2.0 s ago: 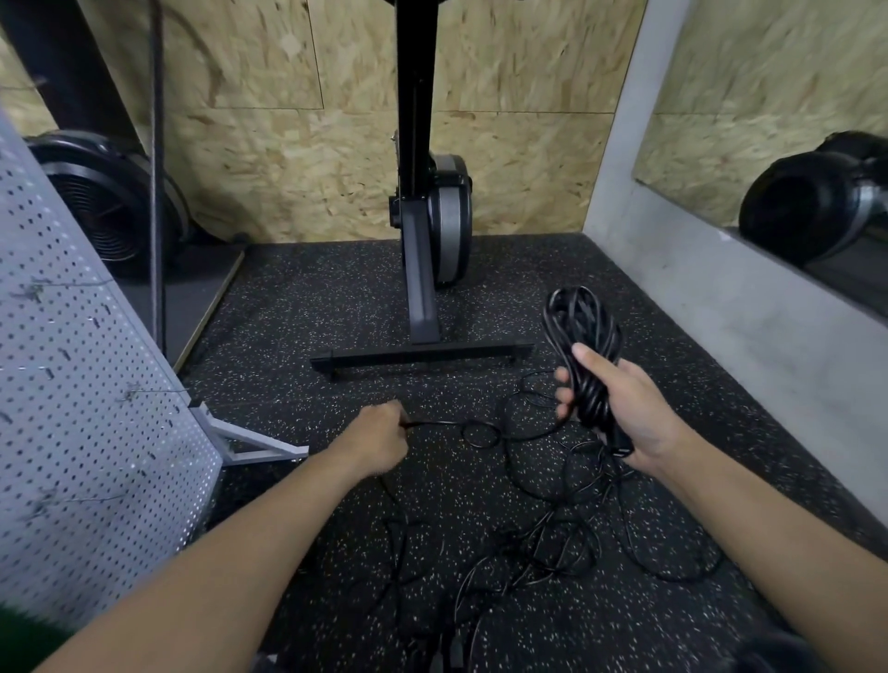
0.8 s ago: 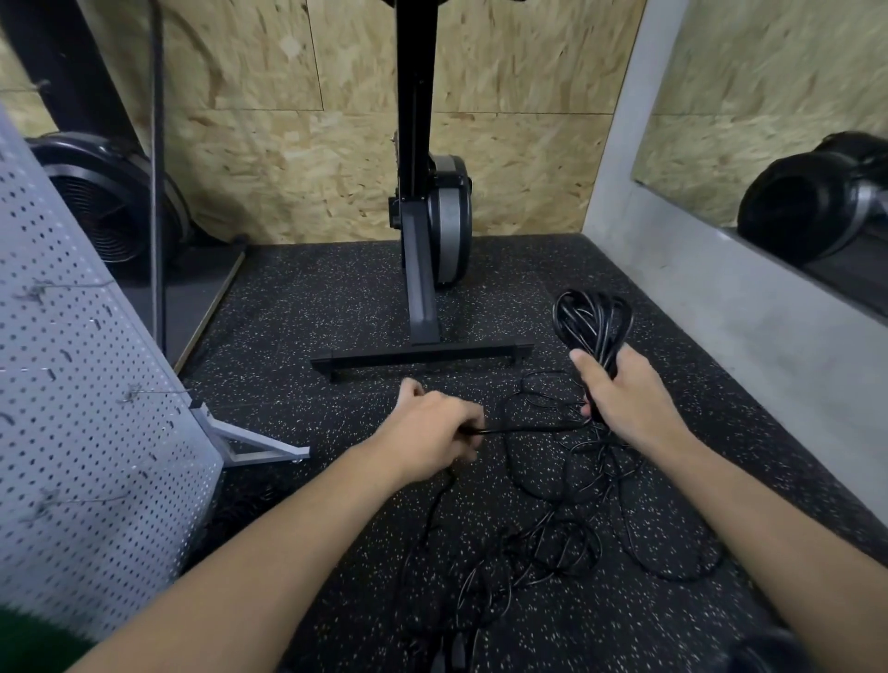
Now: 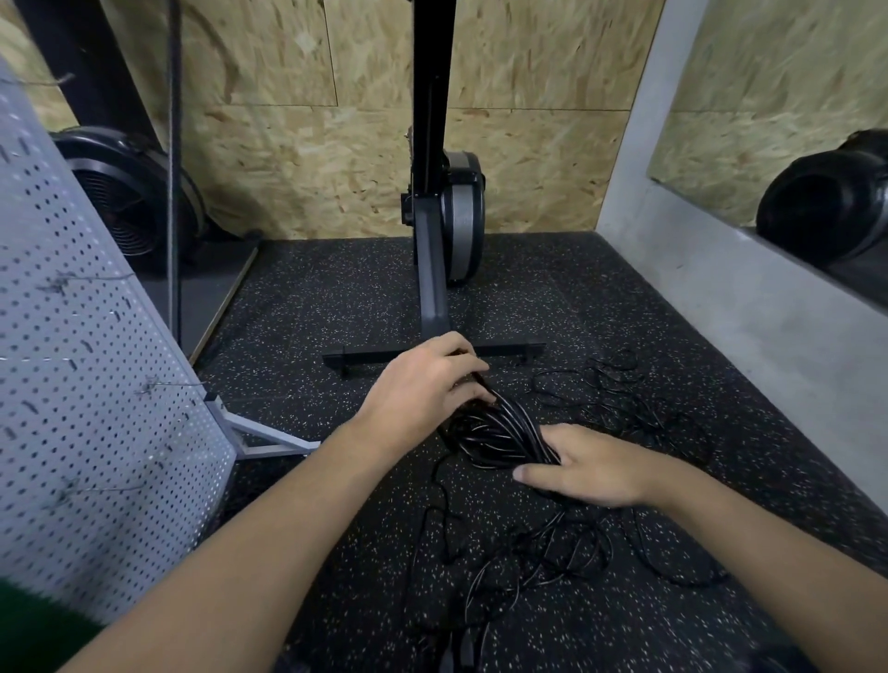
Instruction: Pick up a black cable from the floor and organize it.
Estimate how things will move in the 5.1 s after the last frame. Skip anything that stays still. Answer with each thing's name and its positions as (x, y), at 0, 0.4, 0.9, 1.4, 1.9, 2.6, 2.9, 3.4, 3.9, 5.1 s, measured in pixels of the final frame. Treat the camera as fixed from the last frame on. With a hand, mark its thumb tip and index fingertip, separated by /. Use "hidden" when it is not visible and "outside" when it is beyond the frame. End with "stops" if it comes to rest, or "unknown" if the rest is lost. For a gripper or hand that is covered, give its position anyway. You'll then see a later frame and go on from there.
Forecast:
coiled black power cable: (511, 433) (533, 405) (539, 380) (527, 396) (579, 357) (544, 426) (520, 435) (553, 386) (546, 377) (590, 355)
left hand: (484, 386)/(484, 363) (453, 379)/(459, 382) (488, 398)/(495, 379) (514, 397)/(472, 392) (511, 463)/(500, 476) (534, 416)/(519, 394) (518, 417)/(493, 385) (470, 387)/(466, 406) (517, 414)/(510, 418) (494, 473)/(530, 458)
right hand: (509, 471)/(511, 466) (528, 434)/(535, 438) (520, 405)/(516, 398) (504, 424)/(502, 417) (551, 364)/(545, 365) (530, 415)/(536, 444) (504, 475)/(497, 458) (540, 415)/(559, 428) (530, 396)/(530, 422) (569, 358)/(563, 377)

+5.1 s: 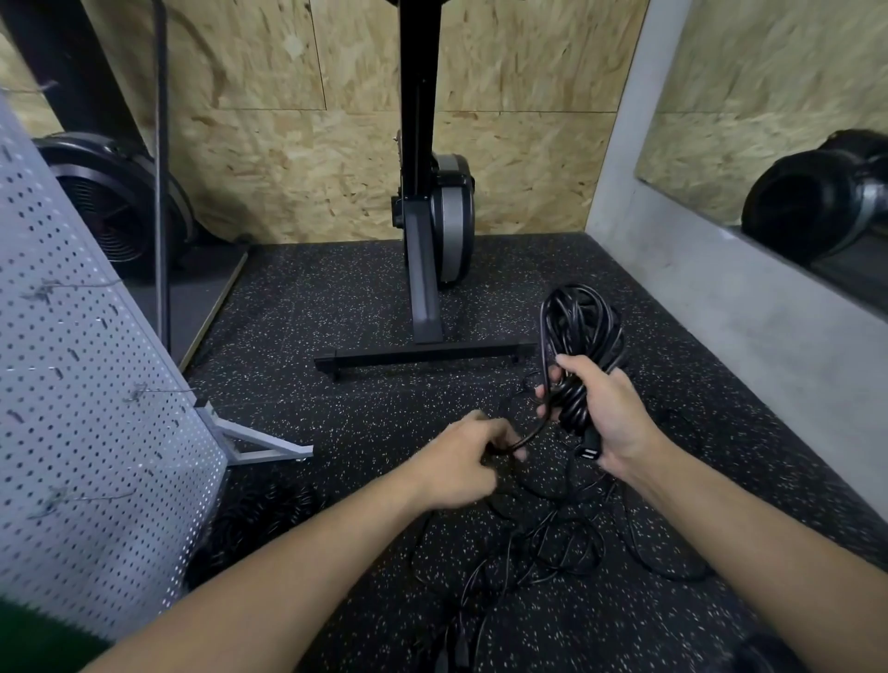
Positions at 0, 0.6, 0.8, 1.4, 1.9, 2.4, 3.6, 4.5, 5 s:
coiled black power cable: (577, 354) (570, 363) (563, 364) (561, 366) (569, 363) (514, 440) (511, 461) (515, 456) (549, 408)
left hand: (485, 472)/(520, 457) (513, 430)/(516, 452) (515, 434)/(524, 459) (511, 480)/(516, 489) (492, 424)/(493, 437) (492, 407)/(488, 407) (479, 430)/(455, 460) (447, 396)/(451, 390) (437, 401)/(446, 421)
right hand: (557, 357)/(551, 376) (547, 377)/(536, 387) (543, 380)/(525, 394) (545, 379)/(525, 383) (552, 390)/(566, 405) (495, 441)/(500, 459) (510, 473)/(524, 488) (511, 438)/(488, 475) (539, 391)/(537, 434)

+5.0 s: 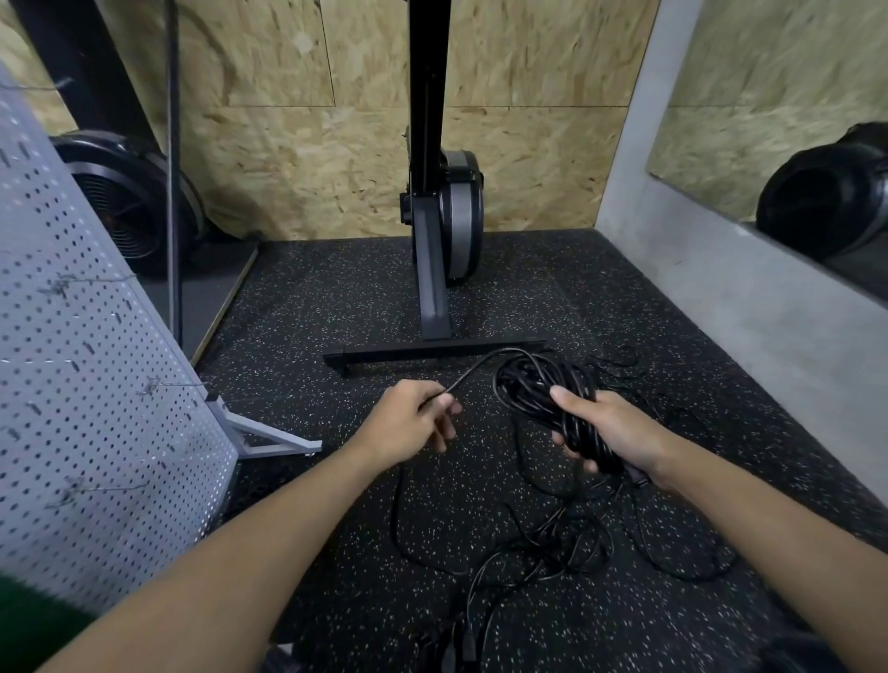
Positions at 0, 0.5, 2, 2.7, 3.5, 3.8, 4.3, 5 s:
coiled black power cable: (558, 405) (533, 396) (525, 465) (511, 495) (491, 414) (562, 324) (545, 433) (504, 395)
left hand: (445, 397)/(454, 417) (492, 391)/(507, 422) (527, 433)/(512, 384) (488, 431)/(487, 415) (451, 390)/(444, 406) (484, 396)/(476, 438) (544, 434)/(526, 424) (463, 400)/(455, 408)
right hand: (548, 387)/(545, 431) (521, 387)/(507, 420) (536, 489)/(543, 489) (518, 532)/(536, 532) (506, 456)/(524, 453) (556, 362)/(578, 350) (559, 466)/(560, 430) (525, 445)/(520, 378)

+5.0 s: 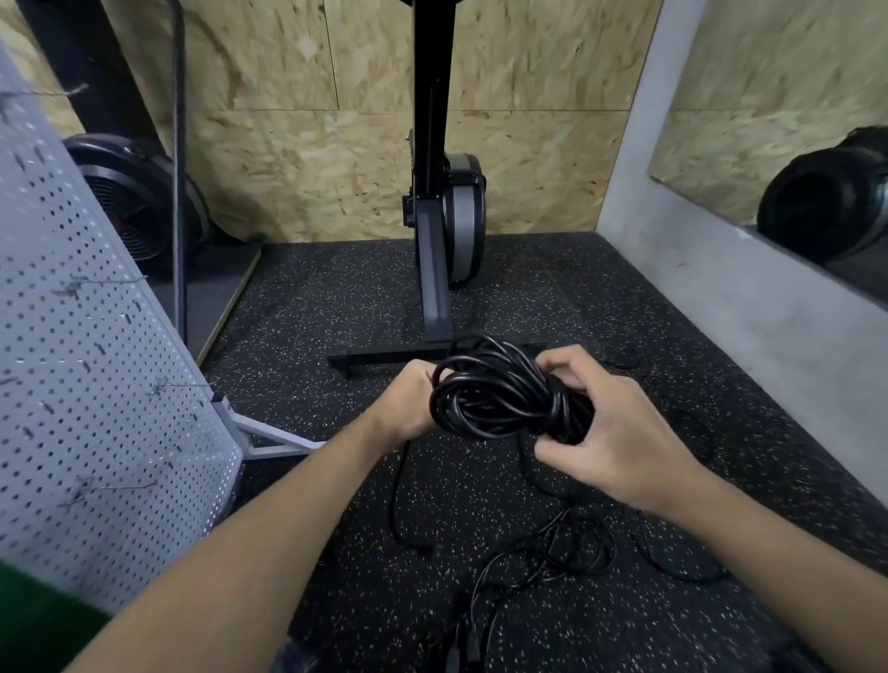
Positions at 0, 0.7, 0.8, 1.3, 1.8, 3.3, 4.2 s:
coiled black power cable: (511, 395) (545, 453) (517, 475) (528, 369) (528, 469) (519, 431) (510, 442)
left hand: (469, 400)/(461, 408) (550, 422)/(534, 414) (525, 421)/(501, 416) (483, 412)/(492, 429) (549, 441)/(530, 423) (486, 407)/(494, 388) (491, 424)/(490, 412)
right hand: (532, 444)/(527, 378) (566, 479)/(541, 445) (554, 504)/(525, 477) (541, 418)/(543, 352) (555, 482)/(538, 451) (542, 464)/(514, 391) (536, 471)/(503, 406)

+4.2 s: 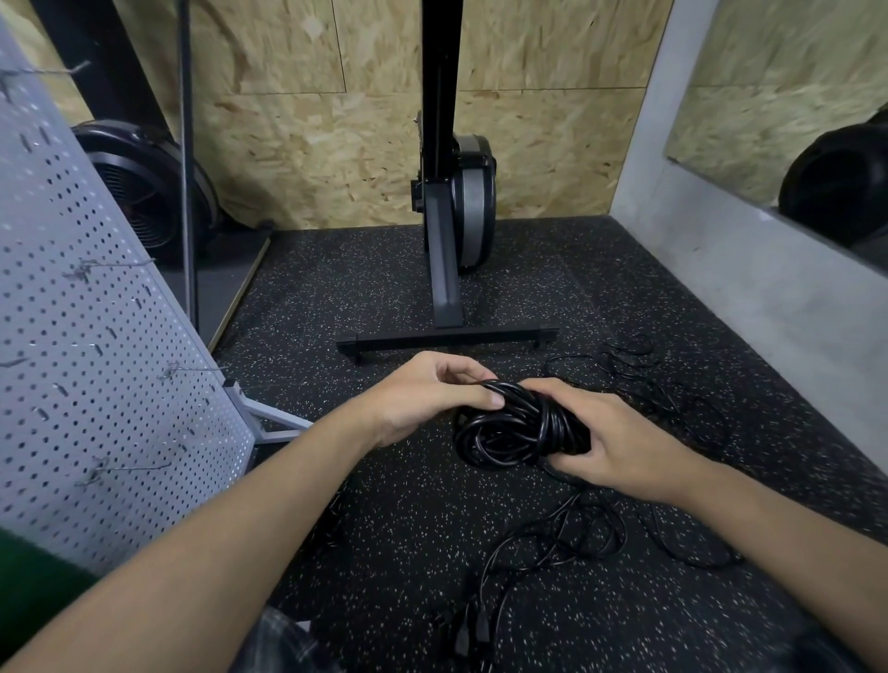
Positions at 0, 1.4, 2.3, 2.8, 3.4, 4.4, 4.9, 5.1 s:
coiled black power cable: (520, 426) (516, 412) (512, 408) (512, 407) (514, 413) (515, 417) (508, 431) (506, 432)
left hand: (501, 407)/(500, 395) (482, 393)/(495, 377) (484, 384)/(492, 373) (488, 378)/(494, 360) (477, 373)/(491, 366) (482, 375)/(488, 373) (475, 394)/(481, 398) (475, 398)/(480, 392)
right hand: (547, 455)/(514, 390) (530, 455)/(514, 382) (522, 451)/(517, 378) (524, 450)/(513, 367) (520, 457)/(507, 374) (528, 456)/(516, 365) (523, 467)/(505, 374) (520, 471)/(503, 371)

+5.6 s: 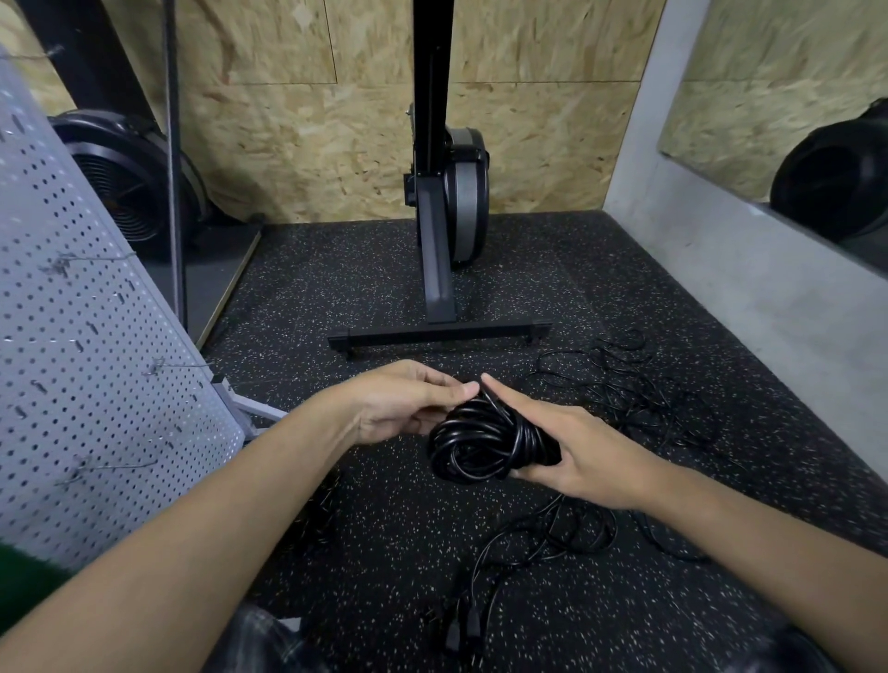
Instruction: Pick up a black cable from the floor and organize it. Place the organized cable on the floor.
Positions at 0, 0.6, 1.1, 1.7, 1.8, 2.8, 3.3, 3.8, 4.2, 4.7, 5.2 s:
coiled black power cable: (491, 440) (497, 428) (503, 432) (433, 410) (415, 414) (279, 498) stops
loose tangled black power cable: (576, 511) (576, 511) (576, 511) (576, 511) (576, 511) (576, 511) (576, 511) (576, 511) (552, 433) (562, 438) (564, 438)
left hand: (476, 393)/(477, 407) (472, 388)/(448, 394) (476, 470)/(493, 362) (397, 446)/(406, 388) (367, 445)/(375, 395) (299, 496)/(246, 474) (395, 495)/(387, 458) (486, 591)/(465, 576) (467, 576)/(463, 584) (467, 552)/(477, 542) (469, 553)/(478, 552)
right hand: (502, 474)/(487, 369) (513, 461)/(492, 391) (531, 469)/(507, 418) (459, 459)/(455, 384) (463, 470)/(459, 390) (405, 503)/(406, 481) (451, 523)/(448, 496) (519, 589)/(522, 577) (517, 624)/(520, 613) (492, 560)/(484, 566) (474, 549)/(468, 562)

